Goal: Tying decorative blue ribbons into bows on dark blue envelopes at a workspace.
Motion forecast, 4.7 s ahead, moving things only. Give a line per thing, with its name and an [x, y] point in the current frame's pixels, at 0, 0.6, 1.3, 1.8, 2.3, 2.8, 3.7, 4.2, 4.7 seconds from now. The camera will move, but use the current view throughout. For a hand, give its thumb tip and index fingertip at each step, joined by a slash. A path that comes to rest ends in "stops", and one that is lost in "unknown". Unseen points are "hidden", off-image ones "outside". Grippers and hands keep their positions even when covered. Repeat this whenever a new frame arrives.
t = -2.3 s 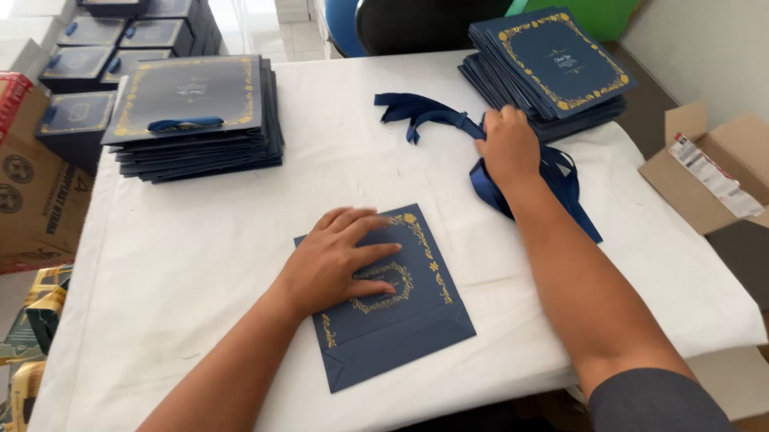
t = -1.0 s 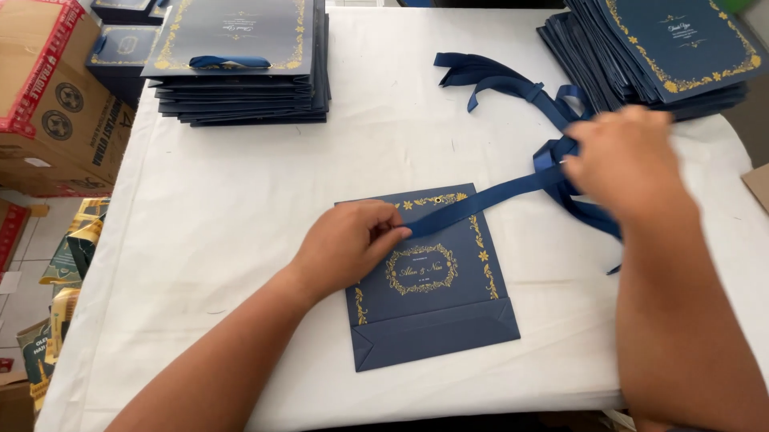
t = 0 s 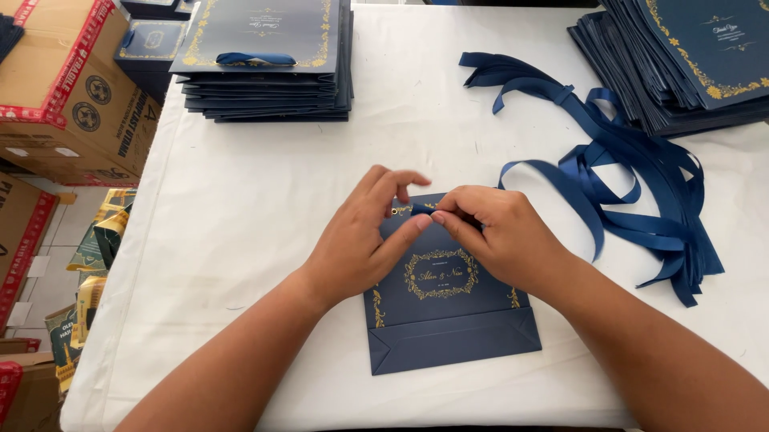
navy paper gift bag with gold floral border: [447, 283] [447, 283] [447, 283] [447, 283] [447, 283] [447, 283] [447, 283] [439, 293] [430, 290]
left hand: [425, 216]/[422, 190] [426, 217]/[427, 196] [424, 211]/[425, 208] [422, 213]/[425, 208] [417, 220]/[422, 212] [415, 234]/[424, 225] [421, 214]/[426, 224] [422, 223]/[422, 193] [424, 199]/[431, 202]
right hand: [439, 212]/[439, 221] [443, 213]/[442, 220] [440, 212]/[436, 215] [438, 210]/[434, 207] [436, 215]/[426, 216] [441, 199]/[430, 226] [437, 210]/[431, 206] [453, 190]/[451, 191] [436, 203]/[434, 210]

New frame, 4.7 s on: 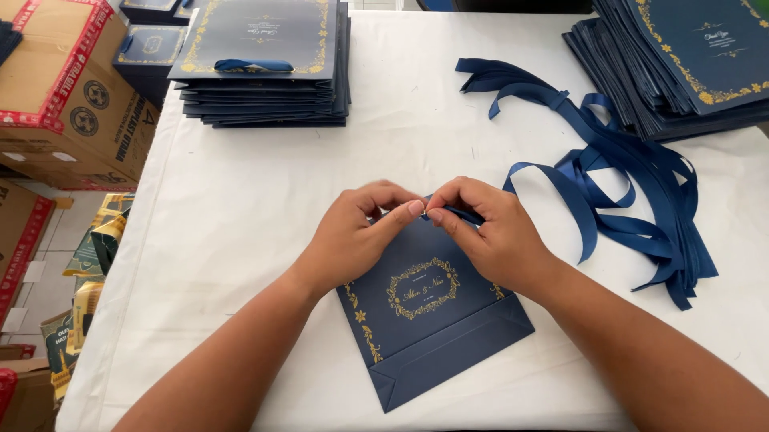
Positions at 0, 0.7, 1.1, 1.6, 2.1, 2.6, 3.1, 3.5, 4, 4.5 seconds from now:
navy paper gift bag with gold floral border: [428, 295] [428, 295] [428, 295] [428, 295] [426, 306] [431, 314] [437, 310] [440, 314] [431, 321] [468, 315]
blue satin ribbon: [514, 170] [512, 173] [509, 170] [507, 161] [502, 173] [498, 173] [500, 174] [501, 175] [447, 258] [437, 185]
left hand: [422, 204]/[428, 206] [420, 210]/[418, 217] [419, 204]/[420, 214] [436, 215]/[438, 227] [410, 225]/[406, 214] [407, 235]/[408, 228] [407, 229]/[415, 222] [397, 206]/[407, 191] [381, 190]/[402, 175] [420, 201]/[413, 201]
right hand: [433, 207]/[432, 214] [435, 214]/[433, 202] [435, 208]/[429, 207] [445, 210]/[438, 206] [432, 217]/[441, 223] [425, 227]/[434, 232] [428, 225]/[437, 230] [420, 242]/[435, 224] [441, 255]/[440, 212] [453, 205]/[463, 221]

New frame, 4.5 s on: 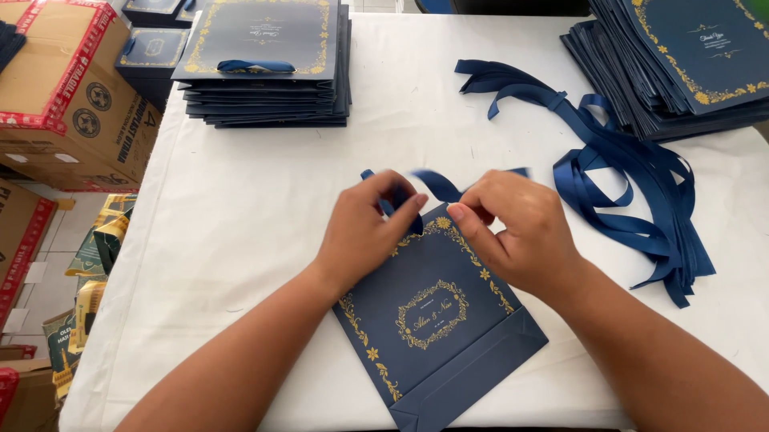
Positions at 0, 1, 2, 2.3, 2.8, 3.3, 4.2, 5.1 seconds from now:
blue satin ribbon: [437, 185] [412, 171] [434, 213] [443, 210] [433, 213] [430, 205] [433, 210] [435, 209]
left hand: [420, 201]/[414, 201] [350, 141]/[361, 142] [420, 208]/[438, 182] [415, 206]/[411, 204] [425, 208]/[426, 221] [420, 207]/[421, 205] [418, 217]/[423, 212] [421, 218]/[421, 215]
right hand: [453, 204]/[464, 220] [470, 171]/[466, 141] [447, 196]/[452, 153] [477, 173]/[466, 146] [430, 223]/[426, 198] [438, 205]/[438, 209] [437, 214]/[428, 216] [434, 203]/[432, 211]

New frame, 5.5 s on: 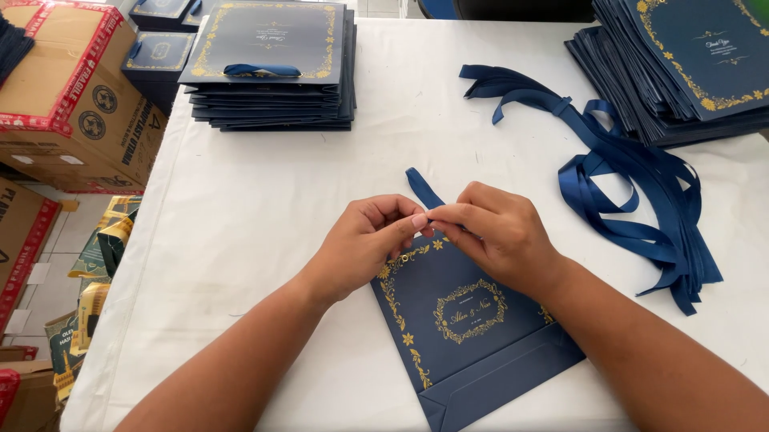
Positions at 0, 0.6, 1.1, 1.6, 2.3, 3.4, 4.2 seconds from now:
navy paper gift bag with gold floral border: [473, 318] [474, 320] [475, 307] [474, 301] [470, 302] [458, 325] [435, 339]
blue satin ribbon: [435, 208] [446, 217] [499, 213] [501, 209] [503, 215] [437, 286] [417, 264]
left hand: [425, 216]/[432, 229] [391, 259]/[387, 254] [407, 248]/[404, 248] [409, 241]/[404, 246] [405, 242]/[413, 227] [389, 220]/[375, 232] [394, 205]/[374, 210]
right hand: [440, 217]/[435, 215] [442, 217]/[444, 218] [427, 243]/[435, 248] [424, 249]/[435, 253] [416, 258]/[425, 251] [474, 188]/[484, 196] [458, 260]/[463, 257]

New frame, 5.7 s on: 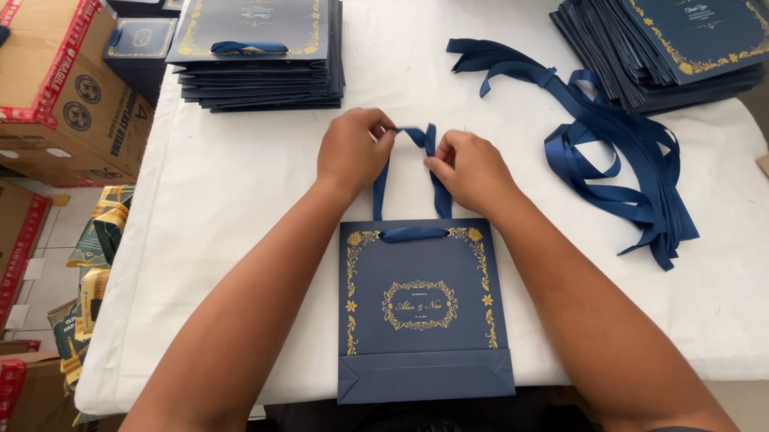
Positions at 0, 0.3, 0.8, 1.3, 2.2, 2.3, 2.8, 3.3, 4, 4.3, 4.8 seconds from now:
blue satin ribbon: [415, 233] [415, 233] [418, 186] stops
left hand: [388, 133]/[392, 128] [375, 121]/[374, 115] [409, 153]/[410, 154] [404, 156]/[412, 149] [408, 167]/[415, 145] [407, 162]/[415, 141] [399, 143]/[401, 136] [402, 148]/[402, 138] [395, 141]/[405, 128] [402, 156]/[406, 133] [406, 152]/[410, 142]
right hand: [434, 160]/[439, 162] [423, 150]/[441, 108] [410, 145]/[413, 146] [412, 145]/[418, 136] [405, 163]/[405, 163] [405, 165]/[405, 165] [411, 155]/[409, 154] [410, 146]/[409, 148] [419, 136]/[417, 144] [412, 143]/[412, 152] [403, 156]/[403, 159]

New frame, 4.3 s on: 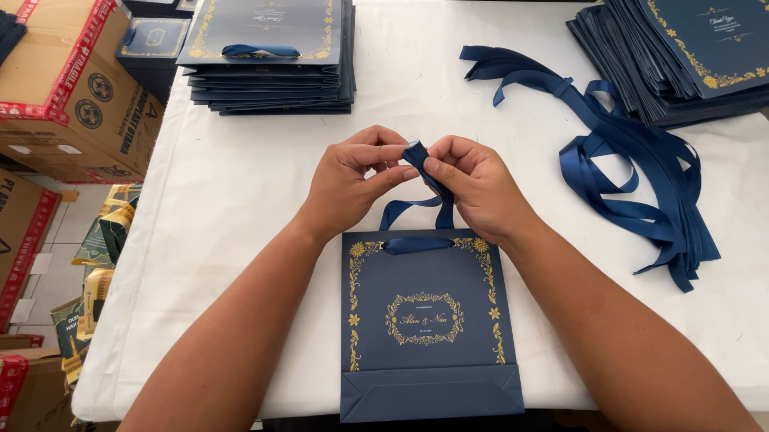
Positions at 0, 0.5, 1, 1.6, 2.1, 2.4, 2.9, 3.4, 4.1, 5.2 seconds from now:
navy paper gift bag with gold floral border: [428, 325] [428, 325] [415, 319] [399, 308] [398, 293] [405, 269] [411, 257] [416, 264] [386, 280] [392, 279]
blue satin ribbon: [435, 199] [430, 200] [408, 194] [402, 182] [398, 170] [405, 164] [416, 171] [416, 180] [400, 196] [403, 181]
left hand: [414, 169]/[419, 146] [418, 166]/[422, 155] [386, 139]/[401, 135] [368, 125]/[383, 120] [352, 113]/[366, 110] [388, 131]/[398, 133] [394, 150]/[356, 97] [398, 161]/[379, 102] [386, 202]/[386, 109] [401, 189]/[412, 104]
right hand: [424, 155]/[424, 165] [415, 169]/[415, 172] [415, 201]/[408, 200] [407, 196]/[416, 189] [414, 184]/[415, 172] [432, 165]/[410, 180] [416, 162]/[415, 166] [418, 165]/[435, 192] [405, 196]/[409, 205] [418, 182]/[421, 195]

